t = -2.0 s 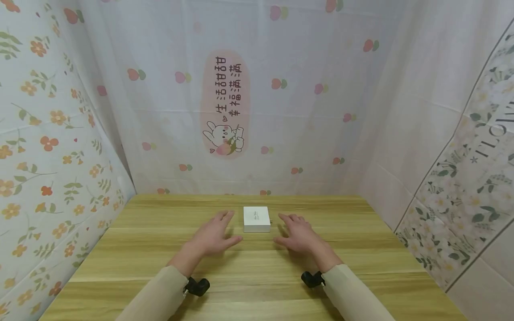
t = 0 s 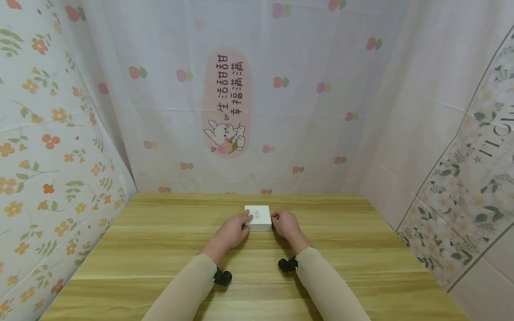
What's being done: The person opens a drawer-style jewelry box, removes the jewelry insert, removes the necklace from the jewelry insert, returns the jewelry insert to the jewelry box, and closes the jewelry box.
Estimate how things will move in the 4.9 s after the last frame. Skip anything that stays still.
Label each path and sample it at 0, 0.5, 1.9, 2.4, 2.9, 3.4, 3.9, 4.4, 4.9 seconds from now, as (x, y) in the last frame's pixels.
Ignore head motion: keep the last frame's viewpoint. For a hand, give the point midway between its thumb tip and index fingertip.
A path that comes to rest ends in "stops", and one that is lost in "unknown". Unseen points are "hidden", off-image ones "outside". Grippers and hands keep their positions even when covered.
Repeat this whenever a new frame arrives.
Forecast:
right hand: (275, 219) (275, 220) (279, 220) (280, 220) (280, 220) (280, 220) (282, 220) stops

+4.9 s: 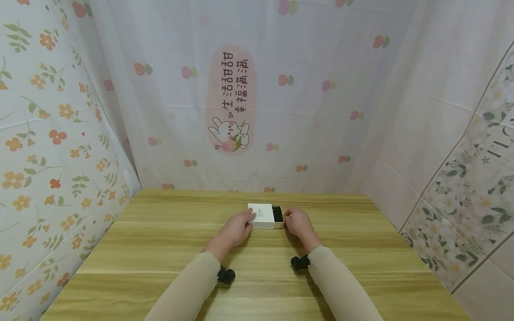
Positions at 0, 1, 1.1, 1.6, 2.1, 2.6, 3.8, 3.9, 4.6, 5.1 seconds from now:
right hand: (289, 218) (293, 218) (293, 218) (294, 218) (297, 218) (298, 218) (302, 216) (302, 213) (292, 212) (292, 214)

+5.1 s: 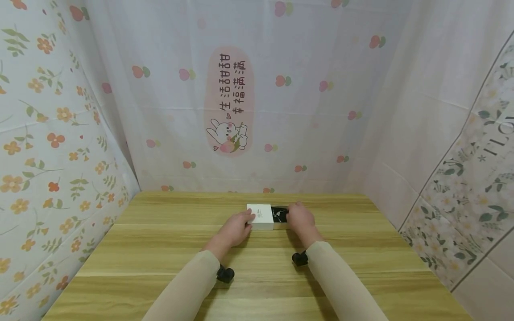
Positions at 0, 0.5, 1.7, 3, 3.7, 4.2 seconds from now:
black square jewelry insert: (280, 215) (280, 215) (280, 213) (282, 212) (286, 208) (286, 202)
silver pendant necklace: (278, 213) (278, 213) (279, 212) (278, 210) (282, 207) (282, 202)
right hand: (291, 215) (292, 215) (292, 208) (293, 209) (297, 206) (298, 200)

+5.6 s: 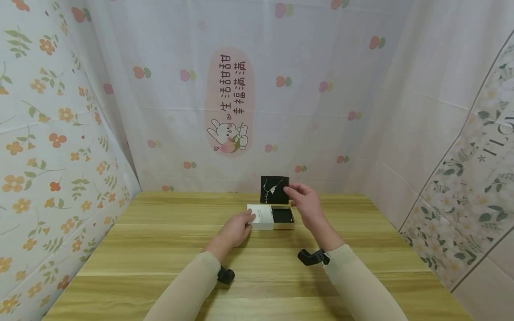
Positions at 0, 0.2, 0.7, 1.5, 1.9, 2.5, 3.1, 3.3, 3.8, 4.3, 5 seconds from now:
black square jewelry insert: (275, 190) (271, 191) (264, 194) (262, 194) (262, 196) (265, 195) (263, 195) stops
silver pendant necklace: (271, 190) (267, 191) (263, 196) (262, 197) (262, 199) (264, 198) (263, 198) (263, 198) (266, 199) (267, 198) (259, 202)
left hand: (256, 222) (256, 221) (256, 222) (255, 221) (251, 211) (246, 184) (261, 192) (266, 197) (269, 203) (270, 202) (266, 194)
right hand: (288, 188) (284, 189) (278, 192) (277, 194) (277, 195) (279, 194) (276, 194) stops

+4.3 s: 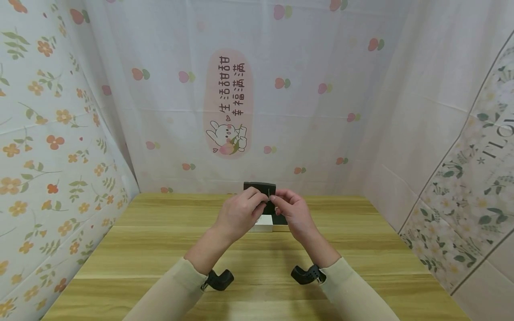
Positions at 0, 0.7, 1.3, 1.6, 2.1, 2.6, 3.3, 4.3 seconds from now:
black square jewelry insert: (260, 198) (260, 200) (259, 202) (259, 202) (259, 203) (258, 205) stops
silver pendant necklace: (266, 200) (258, 204) (254, 196) (251, 191) (245, 182) (237, 173) (225, 166) (208, 165)
left hand: (269, 204) (264, 196) (258, 182) (254, 176) (249, 169) (240, 157) (224, 148) (210, 142)

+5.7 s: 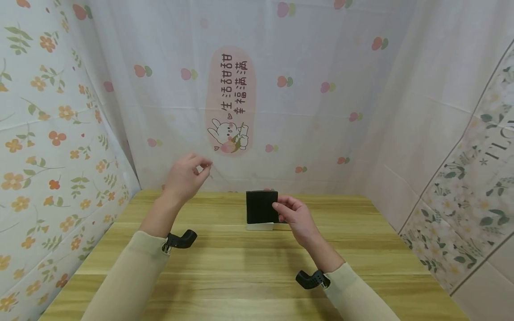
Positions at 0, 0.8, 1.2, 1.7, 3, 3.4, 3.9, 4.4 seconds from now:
silver pendant necklace: (210, 185) (194, 203) (187, 208) (190, 216) (194, 226) (195, 226) (194, 227) hidden
left hand: (212, 166) (196, 184) (192, 188) (192, 200) (191, 229) (192, 229) (198, 222) (223, 215)

